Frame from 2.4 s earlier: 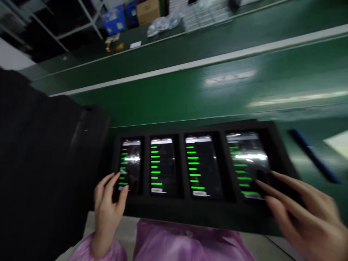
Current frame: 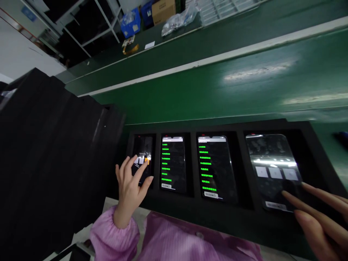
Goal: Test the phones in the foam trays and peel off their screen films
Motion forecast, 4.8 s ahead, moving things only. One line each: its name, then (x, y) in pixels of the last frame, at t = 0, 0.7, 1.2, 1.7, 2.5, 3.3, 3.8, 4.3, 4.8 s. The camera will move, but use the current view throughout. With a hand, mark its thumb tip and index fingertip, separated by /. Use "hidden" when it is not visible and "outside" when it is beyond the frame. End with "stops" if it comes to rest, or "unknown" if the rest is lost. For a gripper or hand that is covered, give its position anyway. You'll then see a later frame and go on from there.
left hand: (148, 176)/(148, 164) (162, 188)/(166, 176) (163, 187)/(167, 176) (164, 186)/(167, 175) (163, 185)/(167, 175) (143, 176)/(136, 163) (134, 185)/(134, 173) (161, 187)/(160, 174) (165, 190)/(166, 177)

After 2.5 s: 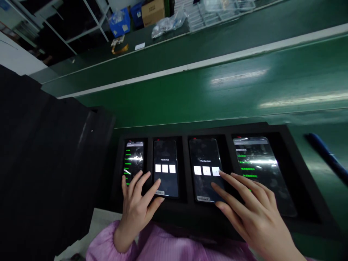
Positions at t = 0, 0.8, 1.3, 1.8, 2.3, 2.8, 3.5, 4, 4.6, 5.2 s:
left hand: (155, 192)/(160, 181) (134, 184)/(127, 170) (125, 193)/(124, 180) (154, 194)/(152, 180) (158, 197)/(158, 183) (204, 202)/(202, 183) (212, 205)/(210, 183) (209, 201)/(209, 183) (210, 201)/(209, 182) (214, 205)/(209, 183)

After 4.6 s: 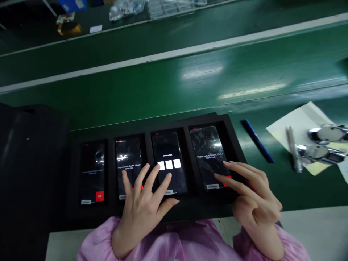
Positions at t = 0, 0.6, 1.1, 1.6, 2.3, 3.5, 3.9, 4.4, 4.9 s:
left hand: (171, 192)/(171, 175) (175, 196)/(171, 175) (146, 200)/(143, 186) (74, 160)/(76, 148) (93, 198)/(85, 184) (93, 204)/(82, 190) (95, 203)/(83, 191) (99, 204)/(89, 191) (122, 209)/(118, 189)
right hand: (242, 187)/(214, 174) (200, 187)/(187, 175) (184, 183)/(180, 164) (213, 140)/(209, 126) (232, 179)/(222, 170) (177, 187)/(173, 174) (183, 187)/(176, 176) (171, 187)/(170, 174) (174, 187)/(167, 173)

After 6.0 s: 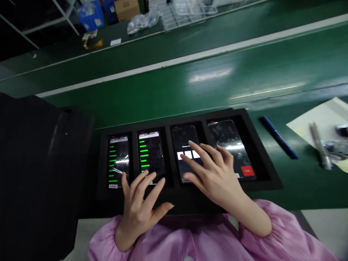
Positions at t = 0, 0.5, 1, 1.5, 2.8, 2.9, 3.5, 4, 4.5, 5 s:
left hand: (165, 199)/(162, 181) (177, 195)/(172, 176) (187, 198)/(183, 173) unknown
right hand: (185, 172)/(184, 157) (254, 182)/(235, 172) (267, 192)/(244, 173) (272, 166)/(260, 149) unknown

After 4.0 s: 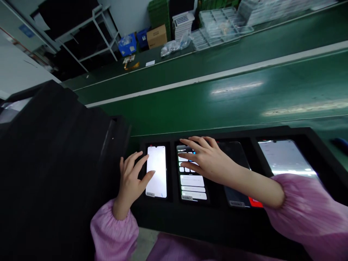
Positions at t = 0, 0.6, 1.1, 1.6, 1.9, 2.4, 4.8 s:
black foam tray with four phones: (216, 175) (216, 175) (216, 175) (216, 175) (216, 175) (216, 175) (210, 165)
left hand: (149, 169)/(148, 157) (166, 173)/(165, 156) (198, 166)/(197, 156) (138, 182)/(139, 171) (168, 191)/(173, 183) (166, 185)/(167, 178) unknown
right hand: (182, 161)/(179, 156) outside/(310, 157) (321, 161)/(299, 150) outside (278, 211)/(251, 197) (274, 247)/(241, 208) (338, 199)/outside

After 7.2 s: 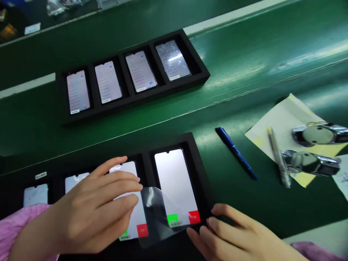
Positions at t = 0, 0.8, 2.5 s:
clear screen film: (162, 215) (172, 185) outside
left hand: (129, 199)/(138, 205) (156, 171)/(175, 158) outside

